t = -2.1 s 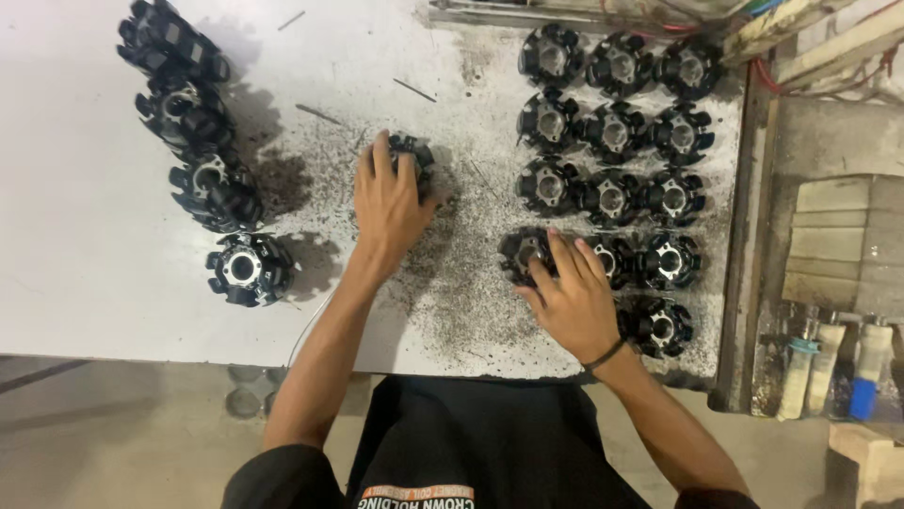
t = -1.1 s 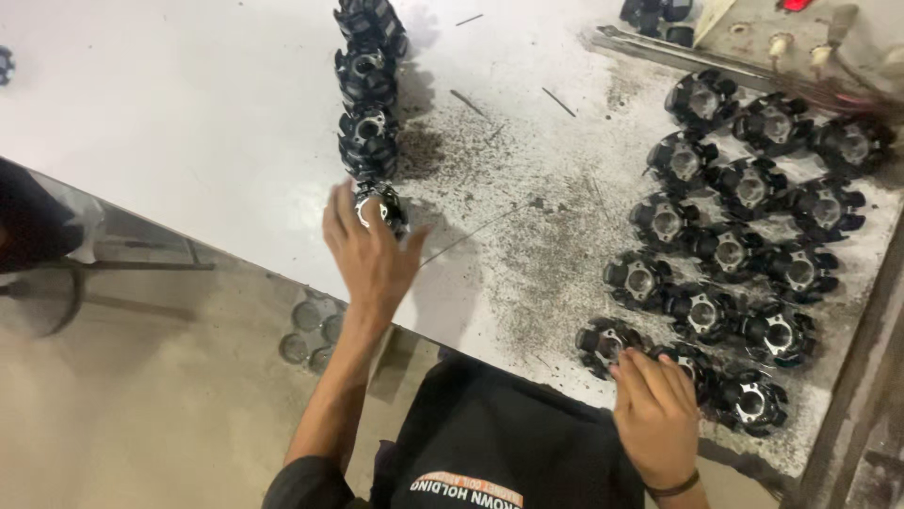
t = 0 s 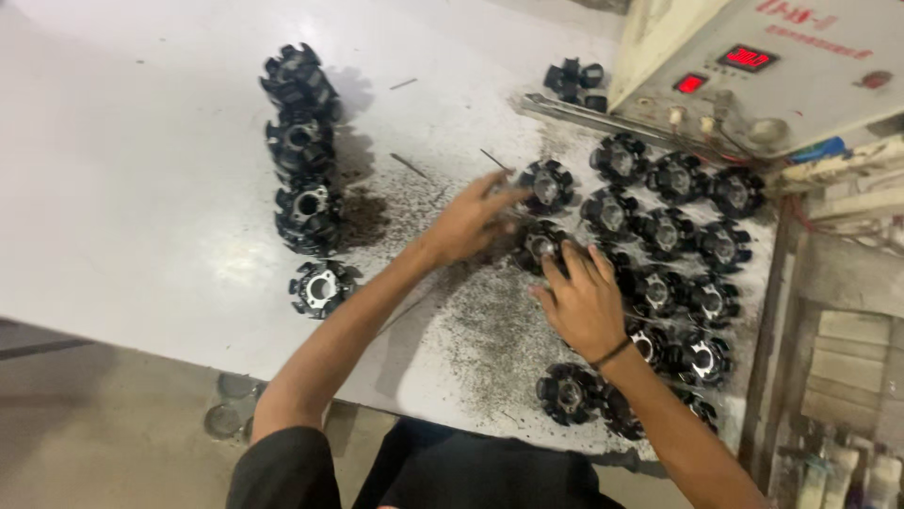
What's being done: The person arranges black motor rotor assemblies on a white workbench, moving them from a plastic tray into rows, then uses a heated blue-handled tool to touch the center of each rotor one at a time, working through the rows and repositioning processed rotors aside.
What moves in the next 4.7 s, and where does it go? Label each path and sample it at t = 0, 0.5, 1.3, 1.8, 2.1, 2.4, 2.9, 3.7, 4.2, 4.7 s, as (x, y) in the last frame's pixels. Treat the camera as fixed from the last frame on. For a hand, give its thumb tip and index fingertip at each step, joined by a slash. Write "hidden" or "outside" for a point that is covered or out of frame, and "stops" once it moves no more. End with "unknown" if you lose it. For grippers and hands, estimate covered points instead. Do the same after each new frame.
black rotor assembly: (545, 185) (562, 146) stops
black rotor assembly: (542, 246) (555, 201) stops
black rotor assembly: (309, 209) (309, 209) (535, 282) (540, 263) (542, 254) stops
black rotor assembly: hidden hidden (359, 220) (359, 220) (465, 277) (506, 307) (529, 311) stops
black rotor assembly: hidden hidden hidden hidden (362, 217) (361, 219) (503, 382) (519, 378) stops
black rotor assembly: (322, 288) (322, 288) (322, 288) (322, 288) (322, 288) (322, 288) (322, 288) (324, 284) (462, 189) (501, 136)
black rotor assembly: (299, 143) (299, 143) (299, 143) (299, 143) (299, 143) (299, 143) (299, 143) (299, 143) (307, 131) (467, 214)
left hand: (517, 232)/(535, 201) (558, 174)/(573, 138) (507, 288)/(528, 264) (449, 222)/(427, 190) (456, 296)/(452, 273) (417, 247)/(405, 223) (484, 414)/(490, 379) (369, 296)/(335, 242) (333, 159)/(306, 135) (450, 244)/(464, 218)
right hand: (533, 282)/(545, 254) (526, 227)/(552, 217) (535, 277)/(541, 256) (527, 296)/(547, 266) (527, 274)/(541, 249) (506, 335)/(516, 303) (527, 344)/(531, 314) (508, 375)/(528, 344) (449, 226)/(467, 204) (471, 168)/(503, 156)

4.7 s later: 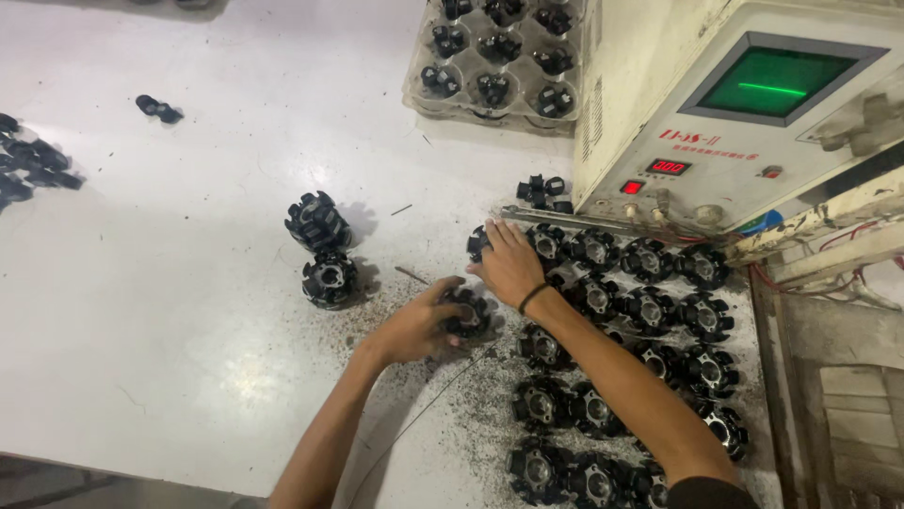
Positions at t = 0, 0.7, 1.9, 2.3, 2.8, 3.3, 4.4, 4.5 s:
black rotor assembly: (466, 314) (489, 282) stops
black rotor assembly: (329, 279) (329, 279) (487, 332) stops
black rotor assembly: hidden hidden (480, 402) (478, 389) stops
black rotor assembly: (314, 221) (314, 221) (314, 221) (330, 221) (386, 318) (476, 451) stops
black rotor assembly: hidden hidden hidden hidden (366, 278) (366, 278) (366, 278) (362, 254)
left hand: (455, 342)/(465, 317) (428, 263)/(413, 235) (462, 422)/(466, 384) (352, 208)/(333, 194) (402, 354)/(392, 330) (475, 492)/(473, 445) (407, 313)/(369, 271) (405, 318)/(369, 275)
right hand: (467, 273)/(494, 259) (485, 332)/(504, 299) (501, 367)/(492, 340) (480, 425)/(490, 391) (478, 419)/(491, 386) (490, 415)/(489, 387) (423, 265)/(420, 258) (409, 266)/(394, 239)

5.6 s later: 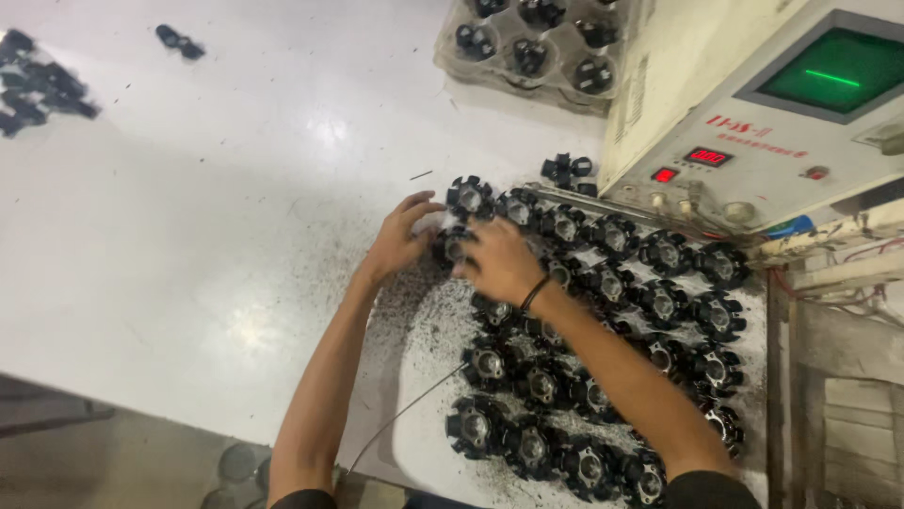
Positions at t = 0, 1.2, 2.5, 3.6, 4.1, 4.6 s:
thin solder wire: (403, 411) (403, 411) (403, 411) (458, 472) (399, 504) outside
left hand: (440, 228)/(451, 202) (562, 269)/(564, 213) (358, 437)/(307, 405) (348, 440)/(346, 452) (142, 495)/(190, 494) outside
right hand: (456, 273)/(465, 253) (604, 271)/(630, 229) (443, 375)/(413, 327) (560, 501)/(519, 469) unknown

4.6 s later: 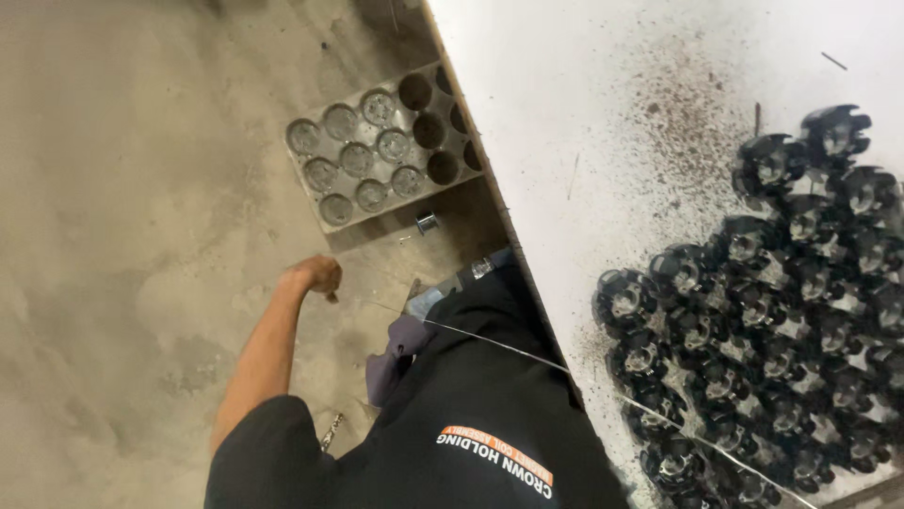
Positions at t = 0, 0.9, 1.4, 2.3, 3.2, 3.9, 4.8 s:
thin solder wire: (570, 379) outside outside outside outside (646, 494) (705, 476)
left hand: (349, 289)/(338, 274) (605, 492)/(593, 487) outside outside outside (622, 475)/(649, 484) (681, 451)/(708, 466)

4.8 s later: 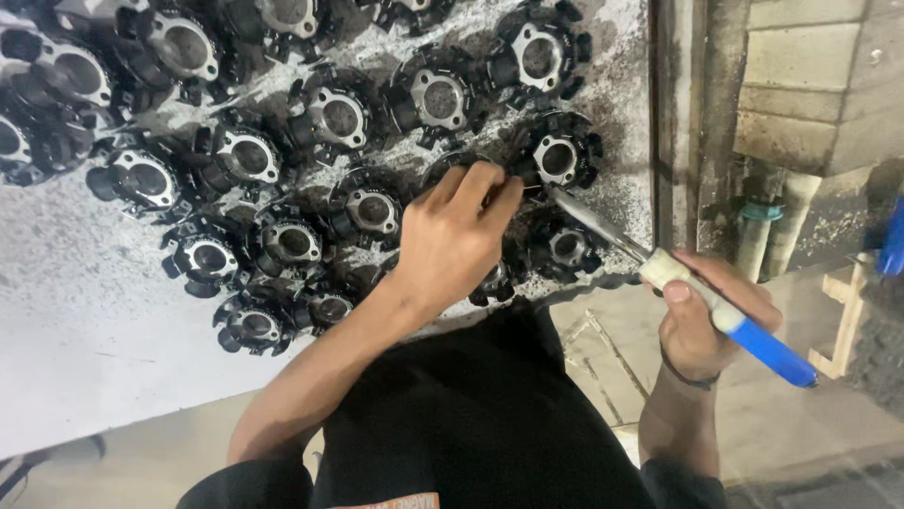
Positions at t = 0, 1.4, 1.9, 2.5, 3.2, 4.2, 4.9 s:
thin solder wire: (531, 187) hidden hidden hidden hidden (328, 278) (358, 273)
blue-handled soldering iron: (702, 297) (720, 203) (701, 202) (741, 89) outside outside outside
left hand: (490, 212)/(516, 181) (482, 118)/(508, 78) (507, 119)/(521, 96) outside outside outside outside
right hand: (680, 286)/(700, 261) (703, 200)/(706, 177) (653, 166)/(686, 135) (713, 73)/(722, 50) outside outside outside

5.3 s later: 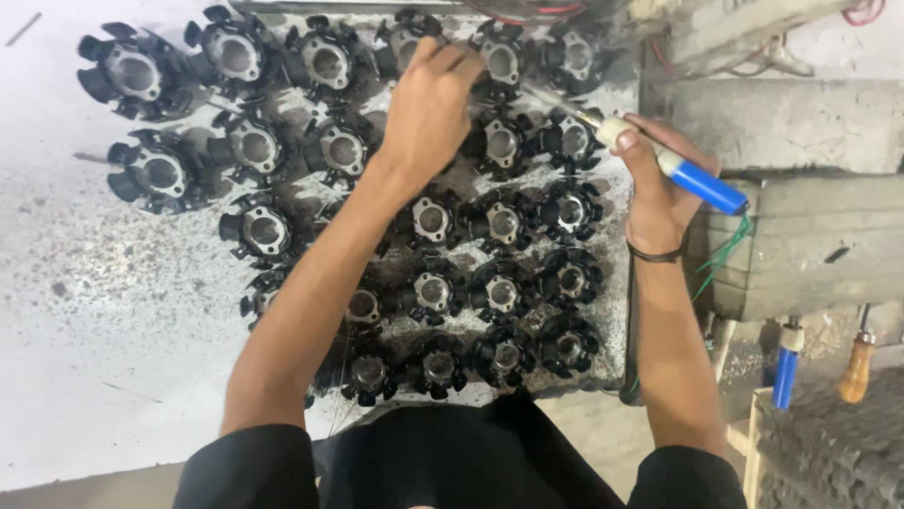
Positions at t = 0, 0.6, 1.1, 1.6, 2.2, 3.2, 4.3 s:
thin solder wire: (343, 370) (357, 359) (348, 373) (337, 389) hidden hidden hidden
blue-handled soldering iron: (661, 160) (654, 121) (649, 86) (637, 247) (618, 220) (604, 339) (607, 427)
left hand: (450, 88)/(475, 68) (472, 94)/(492, 75) (478, 84)/(491, 64) (450, 170)/(475, 150) (481, 168)/(493, 151) (476, 257)/(489, 238) (475, 326)/(488, 308)
right hand: (631, 134)/(637, 117) (603, 116)/(613, 91) (601, 88)/(611, 71) (609, 228)/(618, 210) (565, 195)/(586, 178) (563, 307)/(583, 286) (567, 393)/(586, 365)

